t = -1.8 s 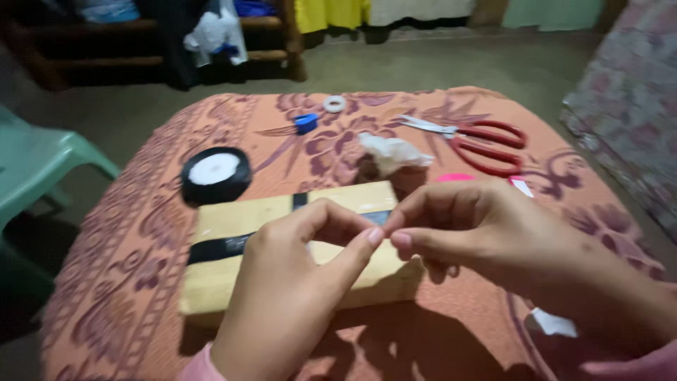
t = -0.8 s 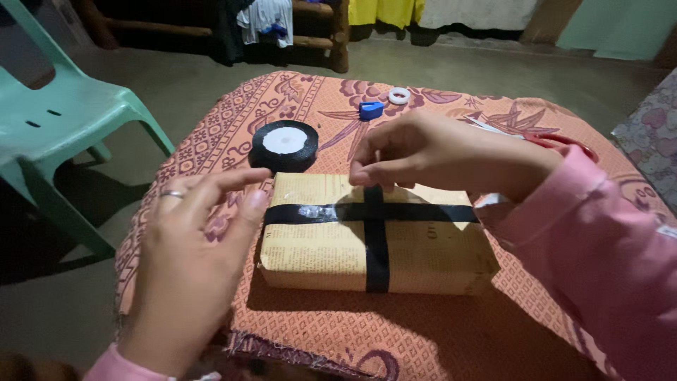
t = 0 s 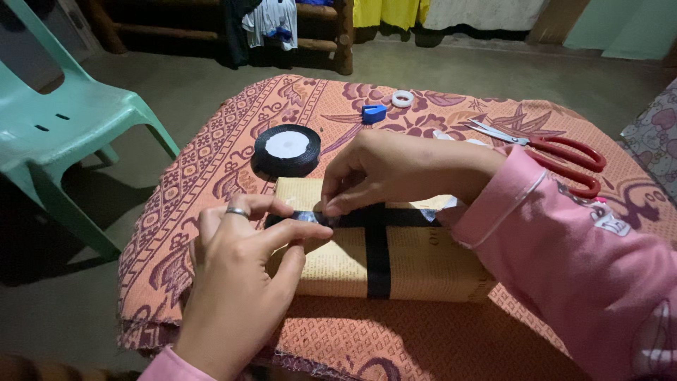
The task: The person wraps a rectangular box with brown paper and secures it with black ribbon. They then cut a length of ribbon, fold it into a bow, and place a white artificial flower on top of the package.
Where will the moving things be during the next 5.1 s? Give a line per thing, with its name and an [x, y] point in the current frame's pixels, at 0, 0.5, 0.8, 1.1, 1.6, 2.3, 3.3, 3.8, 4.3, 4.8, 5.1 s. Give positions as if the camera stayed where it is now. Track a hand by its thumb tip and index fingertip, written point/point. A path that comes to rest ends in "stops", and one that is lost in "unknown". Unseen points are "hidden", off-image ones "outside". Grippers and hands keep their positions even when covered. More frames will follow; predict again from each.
brown paper-wrapped box with black ribbon: [376, 237] [376, 237] [376, 237] [376, 237] [376, 237] [372, 234] [367, 192] [369, 242] [355, 245] [400, 234] [399, 233]
left hand: [300, 250]/[321, 237] [299, 253]/[320, 248] [296, 253]/[318, 244] [304, 240]/[303, 205] [329, 253]/[339, 214] [262, 269]/[280, 189] [245, 137]/[231, 208] [240, 205]/[256, 272] [252, 211]/[250, 277] [307, 208]/[327, 235] [370, 216]/[362, 177]
right hand: [334, 213]/[331, 210] [335, 218]/[334, 171] [337, 195]/[360, 150] [374, 161]/[392, 141] [462, 254]/[435, 240] [483, 266]/[479, 215] [476, 173]/[460, 172] [440, 166]/[429, 171] [440, 140]/[425, 125] [459, 207]/[451, 182] [443, 225]/[425, 187]

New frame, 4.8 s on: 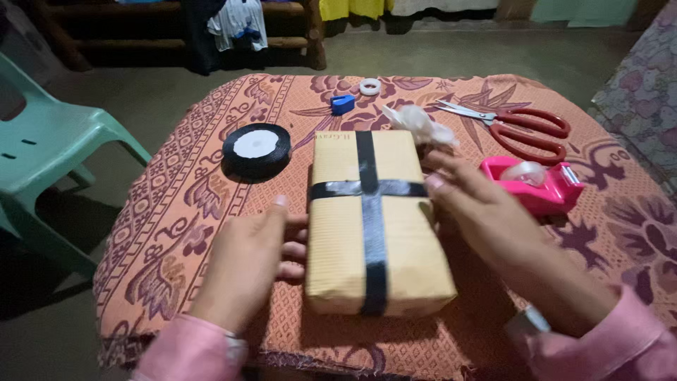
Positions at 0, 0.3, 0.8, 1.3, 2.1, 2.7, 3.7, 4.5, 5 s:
white artificial rose: [419, 125] [419, 125] [419, 125] [407, 117] [367, 149] [368, 181] [367, 172] [454, 84] [442, 140]
left hand: [282, 201]/[306, 227] [340, 201]/[331, 164] [343, 213]/[347, 189] [283, 137]/[290, 127] [343, 146]/[345, 151] [348, 174]/[341, 167] [345, 154]/[344, 158] [285, 140]/[299, 141] [341, 195]/[341, 176]
right hand: [431, 185]/[423, 163] [416, 204]/[396, 169] [409, 212]/[392, 185] [421, 140]/[427, 103] [367, 208]/[381, 172] [396, 194]/[399, 170] [386, 145]/[382, 155] [475, 86]/[487, 74] [454, 132]/[461, 108]

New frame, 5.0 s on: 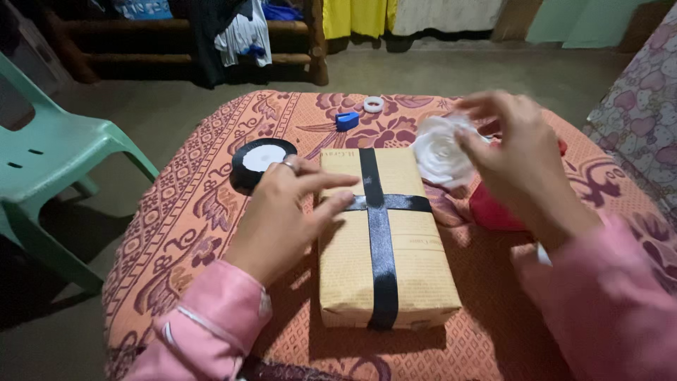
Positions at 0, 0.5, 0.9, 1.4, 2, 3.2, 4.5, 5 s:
brown paper-wrapped box with black ribbon: [381, 233] [381, 233] [375, 234] [389, 225] [383, 217] [376, 214] stops
white artificial rose: [446, 150] [464, 151] [464, 151] [464, 151] [464, 151] [366, 139] [305, 156] [302, 156]
left hand: [353, 201]/[352, 184] [349, 211]/[357, 189] [331, 137]/[333, 128] [301, 165]/[298, 161] [306, 211]/[274, 186] [336, 137]/[330, 144] [292, 154]/[269, 156] [290, 163]/[275, 163]
right hand: [457, 143]/[463, 120] [402, 222]/[380, 204] [416, 304]/[457, 212] [472, 281]/[515, 234] [474, 204]/[482, 177] [374, 138]/[371, 131] [472, 152]/[448, 153] [560, 155]/[535, 154]

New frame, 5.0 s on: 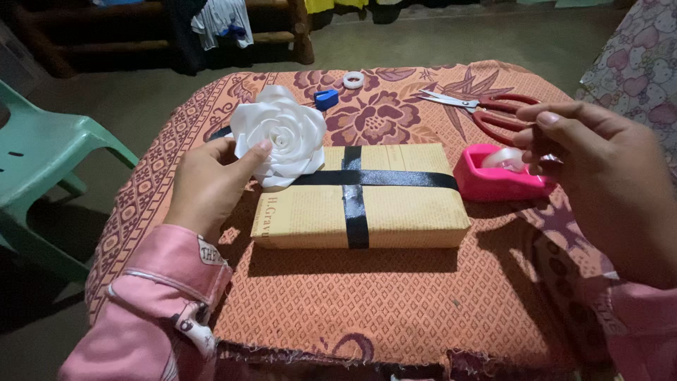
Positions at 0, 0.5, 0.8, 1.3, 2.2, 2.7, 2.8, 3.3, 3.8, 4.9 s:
white artificial rose: [277, 138] [280, 136] [251, 89] [417, 99] [399, 107] stops
spool of black ribbon: [221, 135] [221, 135] [221, 135] [221, 135] [266, 98] [382, 101] [435, 74] [457, 130] [512, 155] [460, 296]
left hand: [266, 146]/[253, 148] [259, 117]/[254, 115] [247, 83]/[252, 82] [240, 140]/[221, 111] [218, 89]/[282, 67] [245, 65]/[281, 33] [217, 46]/[245, 28] [262, 127]/[276, 125] [370, 193]/[356, 161] [350, 149]/[360, 108]
right hand: [551, 119]/[525, 120] [494, 97]/[473, 98] [428, 63]/[415, 59] [428, 97]/[427, 75] [361, 79]/[352, 33] [414, 100]/[399, 75] [479, 52]/[468, 46] [506, 104]/[494, 108] [523, 108]/[504, 111] [410, 246]/[387, 168]

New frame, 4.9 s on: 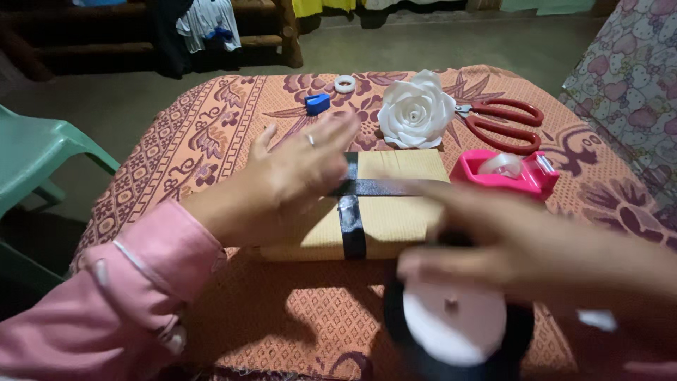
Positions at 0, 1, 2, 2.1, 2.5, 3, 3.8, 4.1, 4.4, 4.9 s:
spool of black ribbon: [455, 310] [330, 119] [317, 107] [319, 107] [320, 109] [308, 114] [315, 116] [305, 104] [311, 110] [308, 103]
left hand: [341, 162]/[351, 120] [343, 199]/[320, 56] [318, 167]/[318, 36] [323, 168]/[320, 33] [325, 172]/[320, 39] [313, 165]/[326, 49] [318, 170]/[319, 48] [317, 154]/[312, 34] [318, 169]/[306, 44] [319, 167]/[296, 41]
right hand: [404, 260]/[379, 180] [389, 83]/[368, 67] [374, 82]/[375, 85] [378, 75]/[370, 92] [372, 77]/[370, 116] [368, 97]/[367, 106] [368, 90]/[360, 110] [368, 87]/[364, 84] [355, 74]/[364, 71] [370, 66]/[360, 78]

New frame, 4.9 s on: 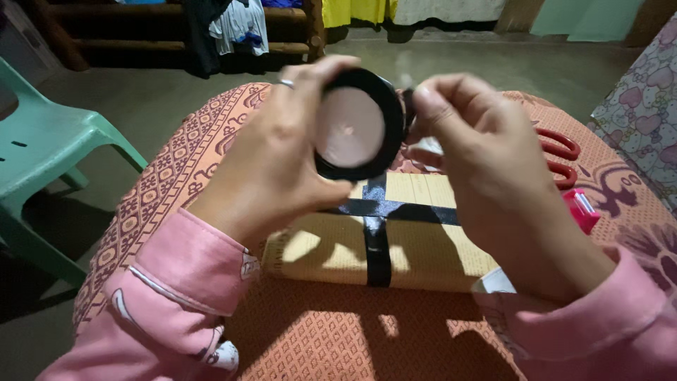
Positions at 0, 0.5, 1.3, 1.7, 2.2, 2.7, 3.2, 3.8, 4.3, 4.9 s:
spool of black ribbon: [355, 125] [320, 111] [354, 167] stops
left hand: [353, 184]/[346, 62] [353, 137]/[335, 78] [402, 104]/[404, 87] [414, 96]/[415, 97] [410, 90]/[418, 99] [412, 94]/[418, 113] [409, 103]/[415, 121] [354, 95]/[364, 106] [360, 109]/[365, 114] [356, 100]/[363, 97]
right hand: [420, 93]/[405, 102] [480, 34]/[460, 41] [464, 59]/[442, 71] [462, 64]/[441, 60] [479, 63]/[457, 68] [503, 79]/[486, 76] [507, 82]/[500, 86] [557, 143]/[553, 143] [521, 165]/[556, 145] [506, 116]/[539, 70]

